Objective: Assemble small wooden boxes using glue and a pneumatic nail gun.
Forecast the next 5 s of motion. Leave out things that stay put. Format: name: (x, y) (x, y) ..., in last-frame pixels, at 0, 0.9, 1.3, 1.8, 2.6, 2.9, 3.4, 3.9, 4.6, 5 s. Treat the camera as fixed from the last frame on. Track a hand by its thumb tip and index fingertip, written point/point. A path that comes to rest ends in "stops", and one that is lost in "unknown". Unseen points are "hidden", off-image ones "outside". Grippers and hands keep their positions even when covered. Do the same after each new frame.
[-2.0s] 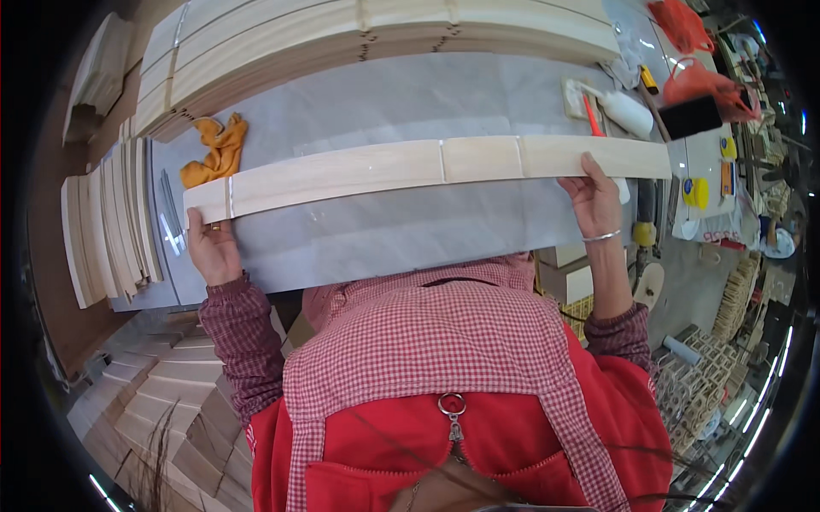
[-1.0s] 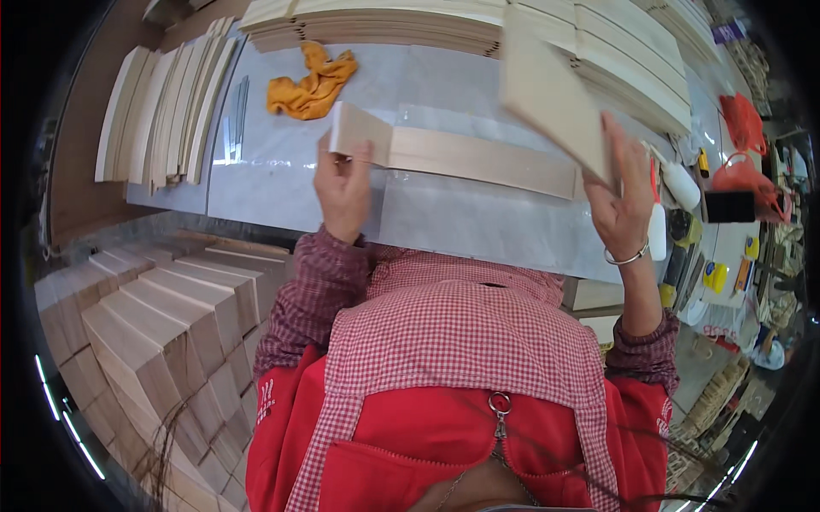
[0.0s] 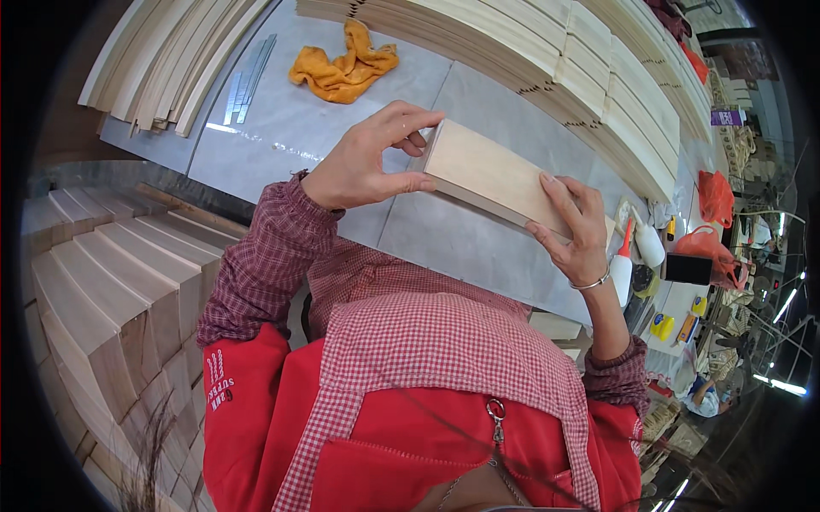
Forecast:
foldable wooden box frame: (506, 183) (514, 192) (514, 188) (520, 188) (504, 187) (497, 186) (494, 185) (495, 163) (501, 178) (517, 186)
yellow pneumatic nail gun: (642, 289) (642, 290) (641, 290) (690, 264) (553, 132) (555, 136) (578, 154) (585, 200) (612, 222) (684, 276)
right hand: (532, 224)/(544, 179) (611, 240)/(635, 212) (640, 305)/(652, 299) (676, 306)/(678, 293) (566, 222)/(584, 227) (567, 221)/(583, 225) (572, 247)/(583, 221) (569, 292)/(573, 247) (589, 293)/(589, 269) (662, 300)/(666, 291)

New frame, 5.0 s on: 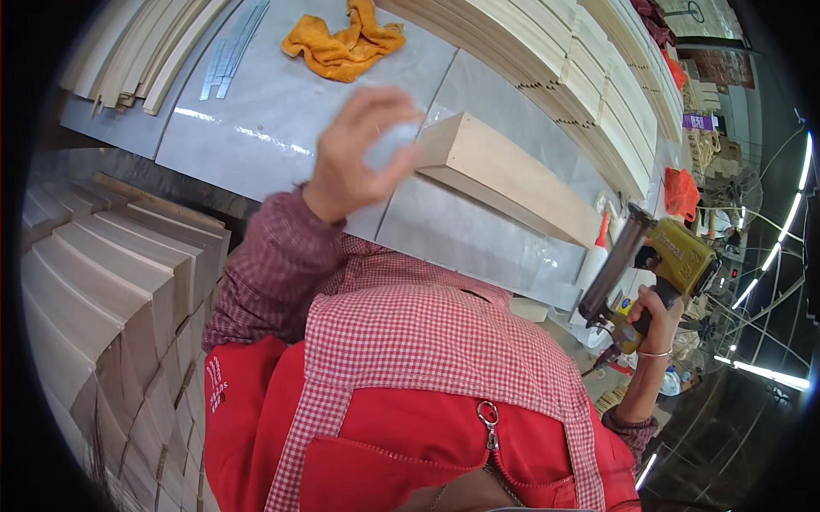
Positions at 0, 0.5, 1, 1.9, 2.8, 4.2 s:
foldable wooden box frame: (510, 177) (510, 177) (499, 160) (504, 149) (489, 173) (489, 173)
yellow pneumatic nail gun: (664, 269) (629, 289) (608, 270) (621, 272) stops
white glue bottle with red nozzle: (593, 262) (593, 262) (593, 262) (593, 262) (586, 258) (537, 187)
left hand: (417, 146)/(423, 120) (370, 98)/(369, 77) (446, 111)/(416, 106) (435, 84)/(425, 101) (361, 129)/(366, 128) (346, 154)/(348, 146)
right hand: (643, 290)/(646, 282) (610, 298)/(617, 298) (593, 280)/(611, 280) (588, 202)/(574, 202) (580, 269)/(595, 263) (568, 187)/(563, 160)

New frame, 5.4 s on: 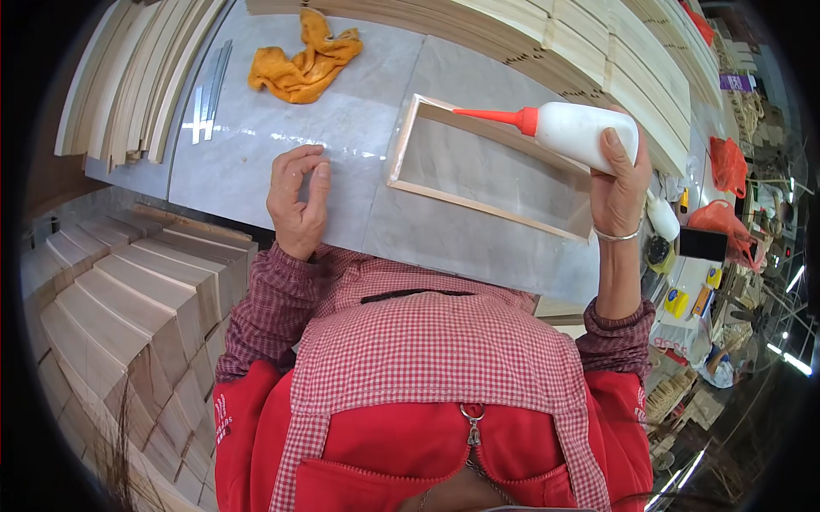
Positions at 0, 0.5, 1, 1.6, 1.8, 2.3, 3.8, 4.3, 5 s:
white glue bottle with red nozzle: (577, 133) (637, 192) (657, 231) (643, 275) (640, 284) (549, 213) (644, 294) (633, 254) (632, 259)
right hand: (607, 130)/(612, 108) (655, 193)/(659, 176) (670, 234)/(677, 223) (652, 279)/(662, 264) (650, 290)/(659, 273) (577, 209)/(584, 170) (652, 296)/(662, 284) (623, 256)/(635, 263) (538, 314)/(537, 338)

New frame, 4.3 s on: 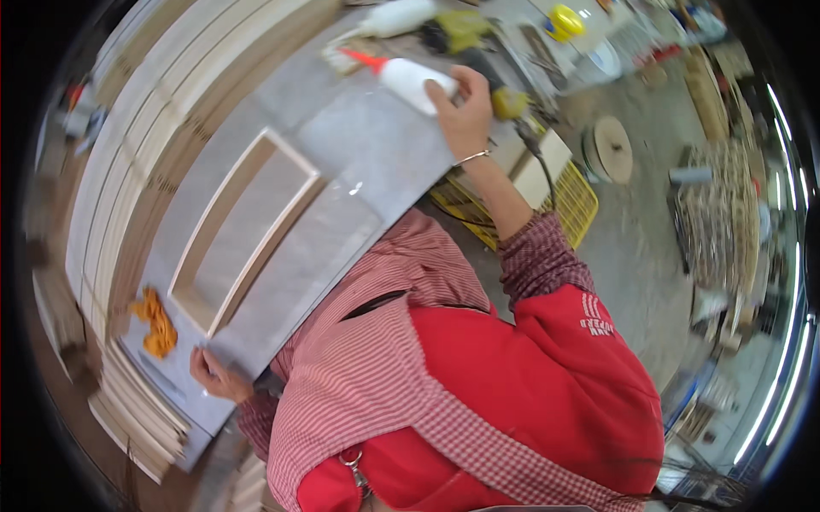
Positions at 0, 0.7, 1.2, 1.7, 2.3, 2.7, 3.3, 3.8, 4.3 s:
thin rectangular wooden panel: hidden (540, 172) (627, 135) (286, 211) (236, 234) (248, 198) (256, 201) stops
left hand: (204, 353)/(199, 348) (188, 361)/(180, 353) (168, 327)/(157, 316) (323, 250)/(343, 192) (286, 278)/(253, 207) (286, 236)/(261, 171) (282, 246)/(261, 184) (279, 251)/(258, 186) (276, 252)/(256, 185)
right hand: (429, 87)/(453, 71) (508, 184)/(536, 197) (632, 164)/(612, 151) (394, 129)/(336, 186) (364, 149)/(346, 163) (351, 176)/(337, 165) (344, 184)/(337, 175) (344, 187)/(333, 177) (340, 190)/(335, 176)

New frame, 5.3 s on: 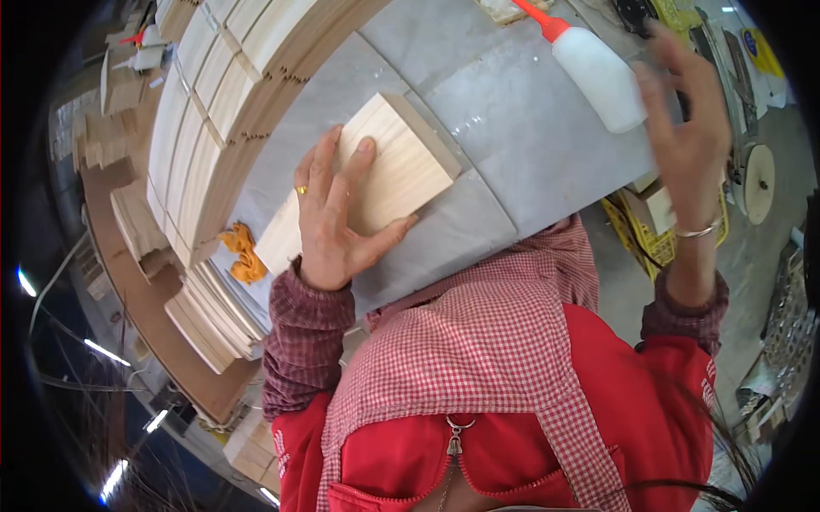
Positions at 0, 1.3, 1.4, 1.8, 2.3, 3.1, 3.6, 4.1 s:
yellow pneumatic nail gun: (673, 32) (521, 111) (469, 65) (451, 38) (473, 49) (532, 97) (573, 136) (575, 159)
thin rectangular wooden panel: (361, 179) (354, 194) stops
left hand: (406, 217)/(375, 142) (425, 187)/(386, 127) unknown
right hand: (644, 77)/(655, 36) (546, 244)/(560, 183) (512, 194)/(530, 147) (498, 174)/(513, 133) (530, 165)/(541, 127) (587, 217)/(577, 179) (610, 253)/(607, 217) (601, 271)/(601, 233)

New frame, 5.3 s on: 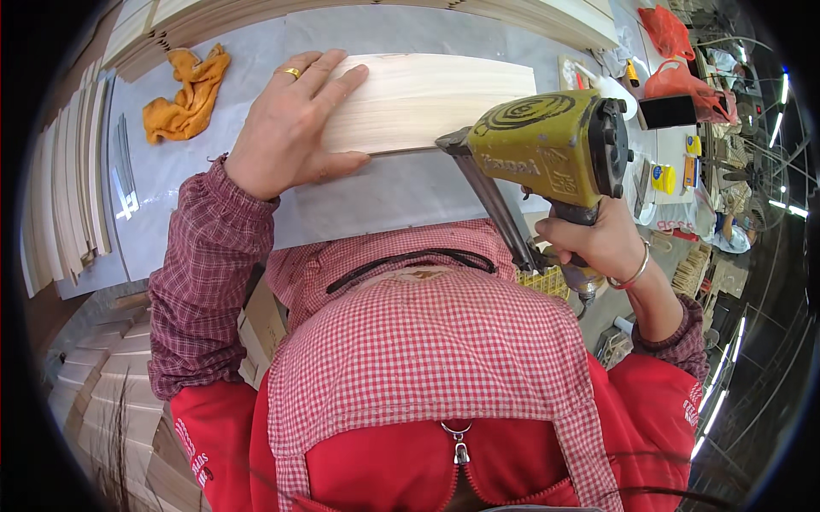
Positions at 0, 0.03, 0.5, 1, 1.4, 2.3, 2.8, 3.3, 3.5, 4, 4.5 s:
yellow pneumatic nail gun: (551, 164) (550, 164) (551, 126) (541, 68) (532, 60) (452, 52) (438, 48) (456, 97) (464, 97) (498, 124) (466, 176)
left hand: (341, 144)/(367, 67) (342, 144)/(367, 67) (349, 149)/(366, 72) (362, 161)/(371, 87) unknown
right hand: (551, 232)/(545, 199) (551, 232)/(545, 200) (551, 200)/(542, 180) (550, 146)/(534, 123) (551, 137)/(537, 116) (497, 138)/(492, 117) (489, 151)/(477, 107) (498, 186)/(486, 126) (505, 187)/(484, 129) (539, 199)/(507, 164) (512, 239)/(491, 198)

